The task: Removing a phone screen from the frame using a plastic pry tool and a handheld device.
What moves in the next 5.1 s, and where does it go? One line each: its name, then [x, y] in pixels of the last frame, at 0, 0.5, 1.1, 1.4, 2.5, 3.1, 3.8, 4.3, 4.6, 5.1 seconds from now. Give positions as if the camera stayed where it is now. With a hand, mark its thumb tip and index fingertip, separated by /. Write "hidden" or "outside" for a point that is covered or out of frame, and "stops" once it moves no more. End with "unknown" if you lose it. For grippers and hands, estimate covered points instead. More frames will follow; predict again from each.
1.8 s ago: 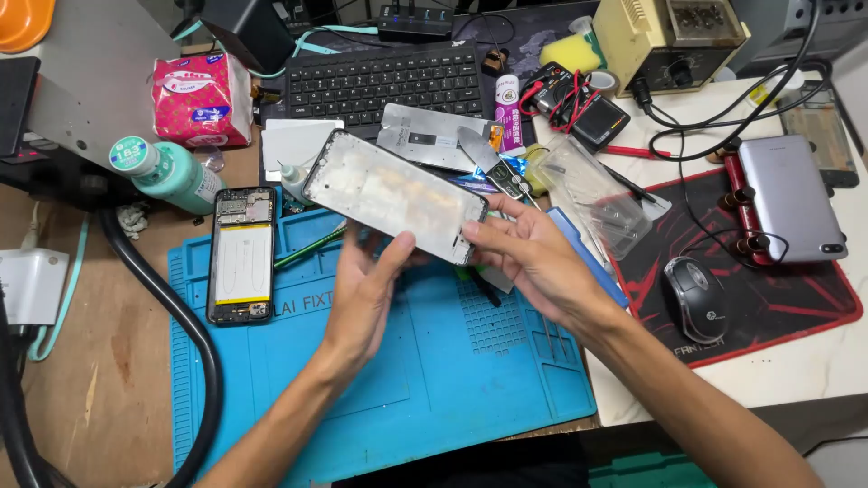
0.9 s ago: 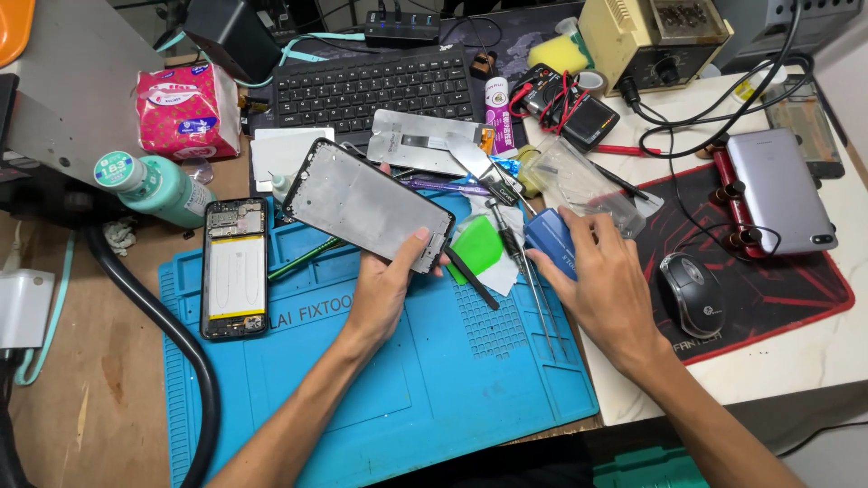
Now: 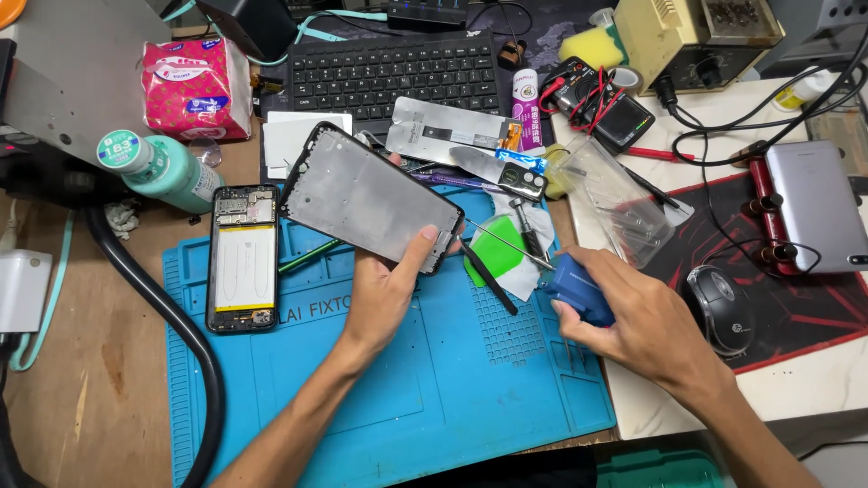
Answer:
left hand: [435, 221]/[424, 186] [430, 233]/[417, 186] [427, 230]/[409, 178] [428, 233]/[422, 203] [433, 234]/[429, 210] [435, 235]/[404, 170] [430, 235]/[432, 220] [426, 235]/[419, 189] [430, 235]/[439, 234] [430, 236]/[433, 224]

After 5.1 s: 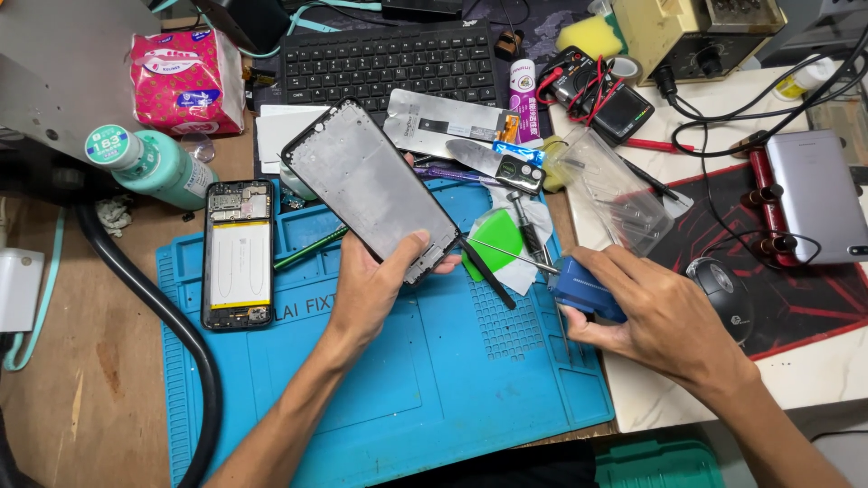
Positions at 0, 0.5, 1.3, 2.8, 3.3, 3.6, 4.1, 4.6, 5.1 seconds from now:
grey phone frame with black rim: [372, 191] [374, 192] [372, 193] [374, 201] [376, 208] [393, 213] stops
blue handheld rotary tool with metal rod: [587, 291] [588, 291] [595, 279] [614, 293] stops
left hand: [427, 232]/[430, 220] [428, 232]/[432, 222] [425, 231]/[412, 180] [423, 244]/[433, 224] [415, 227]/[416, 229] [423, 233]/[413, 219] [425, 227]/[410, 201] [423, 229]/[404, 194] [421, 229]/[401, 192]
right hand: [564, 316]/[572, 254] [564, 315]/[572, 253] [568, 293]/[592, 240] unknown

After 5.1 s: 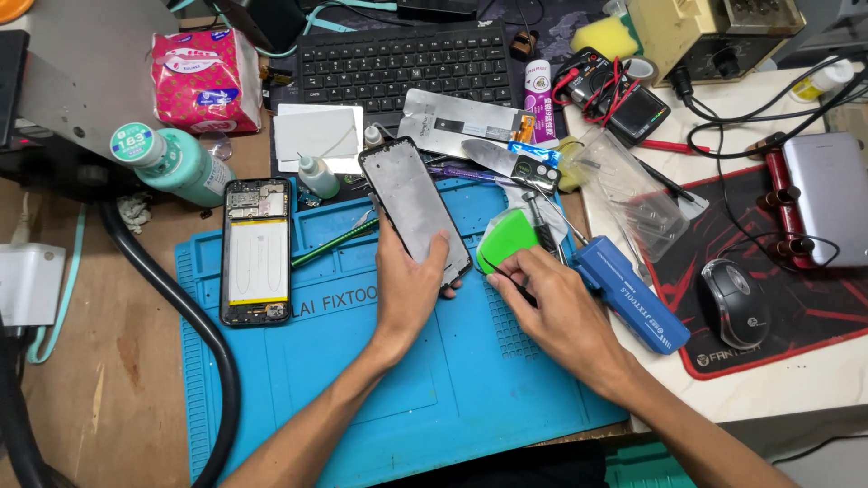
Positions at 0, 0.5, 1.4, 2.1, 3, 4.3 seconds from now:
grey phone frame with black rim: [414, 214] [412, 216] [413, 212] [413, 212] [414, 221] [429, 228]
left hand: [440, 229]/[419, 192] [439, 230]/[419, 196] [440, 231]/[411, 189] [441, 234]/[412, 187] [438, 236]/[414, 192] [452, 235]/[389, 201]
right hand: [496, 280]/[499, 277] [491, 277]/[495, 275] [496, 282]/[500, 283] [489, 277]/[494, 274] [487, 280]/[495, 279] [489, 264]/[496, 266]

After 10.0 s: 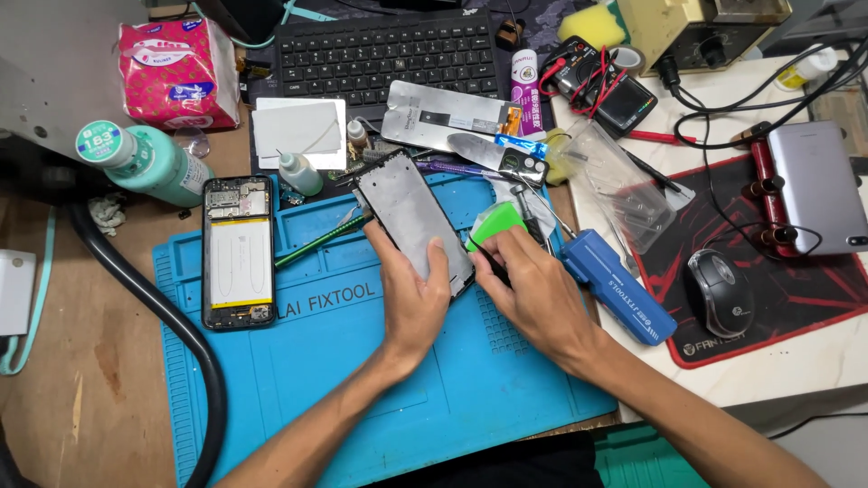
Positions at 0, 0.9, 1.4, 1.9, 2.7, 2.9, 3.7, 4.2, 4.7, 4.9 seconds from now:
black curved tweezers: [495, 266] [497, 273] [495, 272] [496, 273] [493, 269] [497, 275] [497, 274] [488, 261] [483, 253] [486, 254]
left hand: [437, 246]/[397, 206] [435, 244]/[400, 205] [437, 246]/[405, 209] [436, 249]/[406, 213] [439, 251]/[408, 219] [439, 252]/[407, 222] [438, 253]/[411, 223] [426, 227]/[375, 188] [428, 229]/[390, 188] [425, 230]/[390, 189]
right hand: [474, 258]/[485, 261] [478, 264]/[488, 264] [476, 264]/[487, 263] [475, 263]/[485, 263] [473, 260]/[483, 261] [476, 267]/[487, 267] [474, 264]/[485, 262] [470, 256]/[476, 253] [465, 247]/[470, 242] [467, 254]/[473, 253]

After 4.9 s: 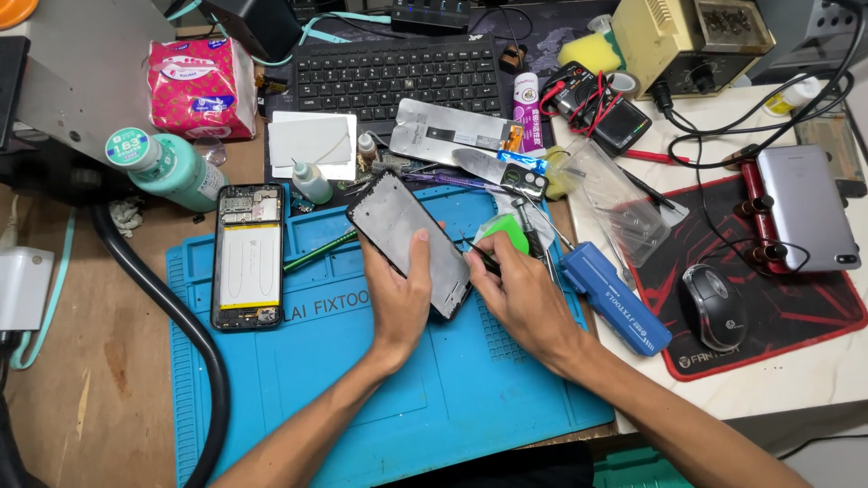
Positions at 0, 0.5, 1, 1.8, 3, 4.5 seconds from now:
black curved tweezers: [487, 260] [477, 251] [484, 259] [474, 244] [482, 258] [492, 259]
right hand: [468, 260]/[474, 259] [458, 251]/[470, 248] [463, 259]/[475, 257] [454, 246]/[468, 244] [464, 258]/[476, 255] [462, 248]/[470, 257]

